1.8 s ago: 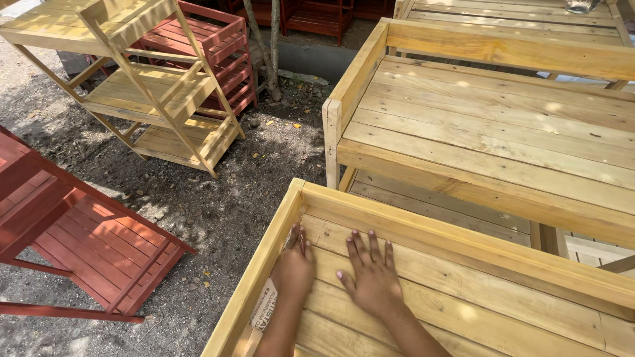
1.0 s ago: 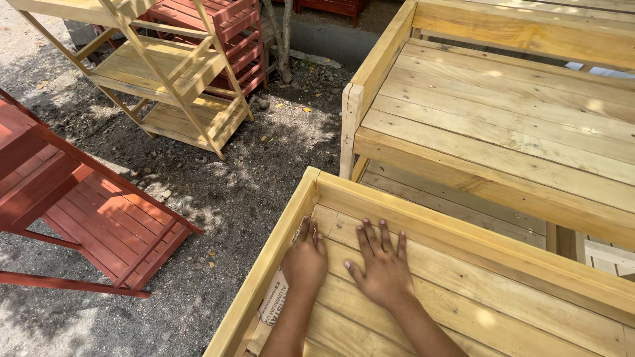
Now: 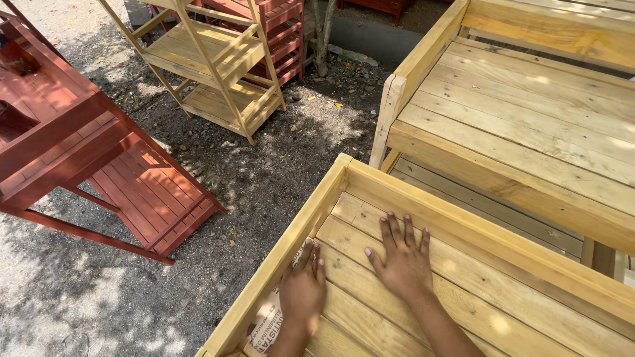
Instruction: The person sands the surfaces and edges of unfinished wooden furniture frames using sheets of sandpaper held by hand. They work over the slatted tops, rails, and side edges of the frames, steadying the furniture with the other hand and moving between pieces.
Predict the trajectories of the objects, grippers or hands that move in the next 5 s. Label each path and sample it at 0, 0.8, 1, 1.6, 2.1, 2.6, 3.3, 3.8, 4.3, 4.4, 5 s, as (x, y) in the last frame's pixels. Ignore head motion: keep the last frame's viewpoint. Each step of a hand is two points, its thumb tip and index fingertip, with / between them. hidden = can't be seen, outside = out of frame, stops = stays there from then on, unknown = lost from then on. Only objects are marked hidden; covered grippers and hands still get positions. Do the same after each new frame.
printed sandpaper sheet: (275, 311) (266, 351) (265, 338) (303, 269) (401, 259) (329, 234) (348, 207) (427, 236) (522, 283) (579, 310) (580, 313)
left hand: (322, 254)/(319, 239) (304, 348)/(282, 317) (299, 291)/(278, 274) (344, 246)/(332, 225) (454, 250)/(450, 227) (382, 224)/(383, 208) (388, 219)/(391, 212) (460, 268)/(476, 268) (558, 333)/(582, 331) outside outside
right hand: (369, 249)/(386, 218) (372, 248)/(386, 216) (372, 247)/(386, 216) (377, 260)/(388, 228) (505, 332)/(530, 306) (561, 352)/(596, 335) outside/(608, 343) outside/(609, 340) outside outside outside

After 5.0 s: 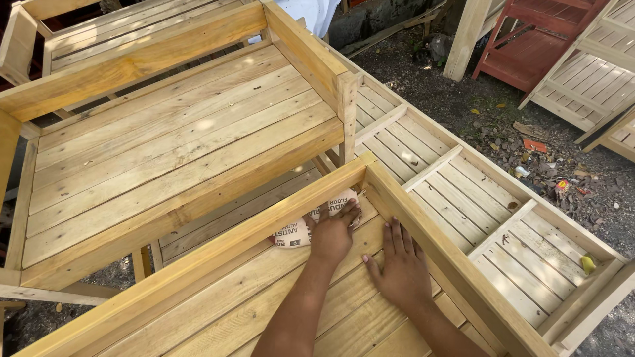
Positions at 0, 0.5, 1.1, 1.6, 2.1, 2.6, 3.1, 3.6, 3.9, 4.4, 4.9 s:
printed sandpaper sheet: (316, 222) (321, 228) (319, 232) (279, 258) (311, 236) (315, 228) (327, 238) (316, 242) (323, 232) (312, 232) (266, 268)
left hand: (350, 224)/(356, 210) (359, 219)/(358, 197) (358, 219)/(358, 200) (324, 258)/(320, 233) (350, 224)/(347, 201) (357, 210)/(352, 197) (371, 217)/(365, 201) (361, 224)/(360, 209) (366, 219)/(363, 201) (349, 232)/(354, 217) (312, 270)/(316, 261)
right hand: (367, 256)/(391, 223) (373, 259)/(388, 229) (382, 258)/(388, 229) (349, 228)/(361, 201) (379, 237)/(376, 213) (384, 237)/(383, 209) (385, 236)/(386, 205) (390, 248)/(390, 212) (392, 245)/(390, 211) (389, 241)/(390, 212) (384, 240)/(385, 210)

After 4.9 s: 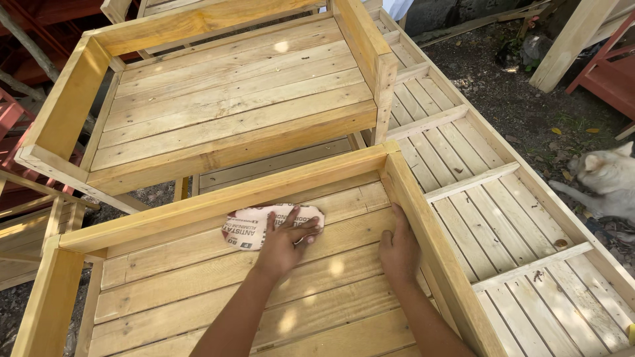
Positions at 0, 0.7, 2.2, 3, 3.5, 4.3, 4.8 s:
printed sandpaper sheet: (272, 225) (211, 250) (223, 244) (255, 231) (178, 259) (193, 250) (149, 256)
left hand: (313, 239)/(319, 233) (252, 259)/(257, 248) (146, 329)/(141, 312) (132, 316)/(91, 319) (134, 316)/(97, 313) (161, 335)/(135, 311) (157, 332)/(138, 311)
right hand: (388, 231)/(398, 203) (370, 227)/(377, 202) (232, 270)/(211, 264) (261, 261)/(232, 249) (180, 293)/(162, 280) (188, 287)/(174, 281) (147, 288)/(132, 285)

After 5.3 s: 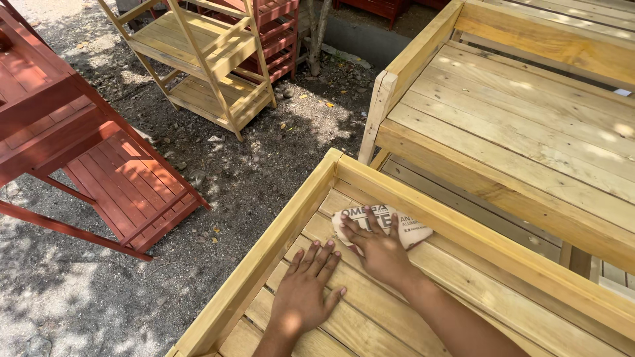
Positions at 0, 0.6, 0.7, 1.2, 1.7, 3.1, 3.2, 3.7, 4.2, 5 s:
printed sandpaper sheet: (381, 228) (415, 244) (386, 221) (392, 229) (374, 224) (370, 227) (366, 218) (520, 316) (423, 253) (546, 335)
right hand: (354, 248)/(342, 228) (388, 262)/(372, 237) (358, 234)/(350, 213) (355, 236)/(350, 215) (336, 234)/(332, 211) (322, 231)/(327, 212) (322, 217)/(325, 201) (474, 321)/(469, 284) (375, 253)/(372, 233) (494, 327)/(486, 301)

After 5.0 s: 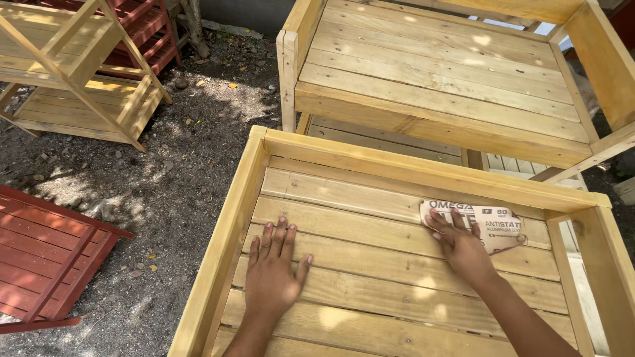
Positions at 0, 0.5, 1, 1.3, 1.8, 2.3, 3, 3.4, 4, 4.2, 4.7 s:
printed sandpaper sheet: (472, 225) (371, 199) (383, 210) (339, 198) (369, 204) (424, 221) (374, 205) (525, 243) (486, 226) (577, 252) (538, 246)
left hand: (309, 256)/(291, 223) (308, 256)/(289, 225) (313, 254)/(291, 223) (308, 256)/(288, 225) (312, 254)/(291, 222) (310, 256)/(289, 224) (308, 258)/(289, 226) (308, 255)/(289, 226) (405, 276)/(394, 242) (404, 273)/(394, 240) (402, 274)/(394, 236)
right hand: (437, 236)/(426, 218) (350, 226)/(333, 216) (346, 225)/(341, 212) (311, 215)/(308, 206) (336, 218)/(329, 208) (388, 232)/(381, 220) (339, 222)/(331, 212) (491, 248)/(481, 231) (453, 243)/(444, 229) (541, 261)/(534, 243) (514, 257)/(509, 240)

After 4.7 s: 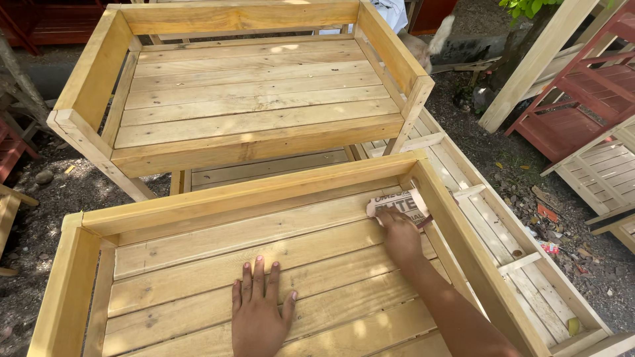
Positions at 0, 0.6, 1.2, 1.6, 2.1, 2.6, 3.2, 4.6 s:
printed sandpaper sheet: (401, 209) (430, 204) (379, 205) (338, 220) (420, 210) (394, 207) (417, 191) (366, 192)
right hand: (388, 227)/(379, 214) (403, 221)/(398, 210) (364, 232)/(351, 221) (307, 247)/(299, 236) (388, 223)/(382, 211) (378, 227)/(368, 215) (388, 195)/(381, 187) (350, 204)/(341, 196)

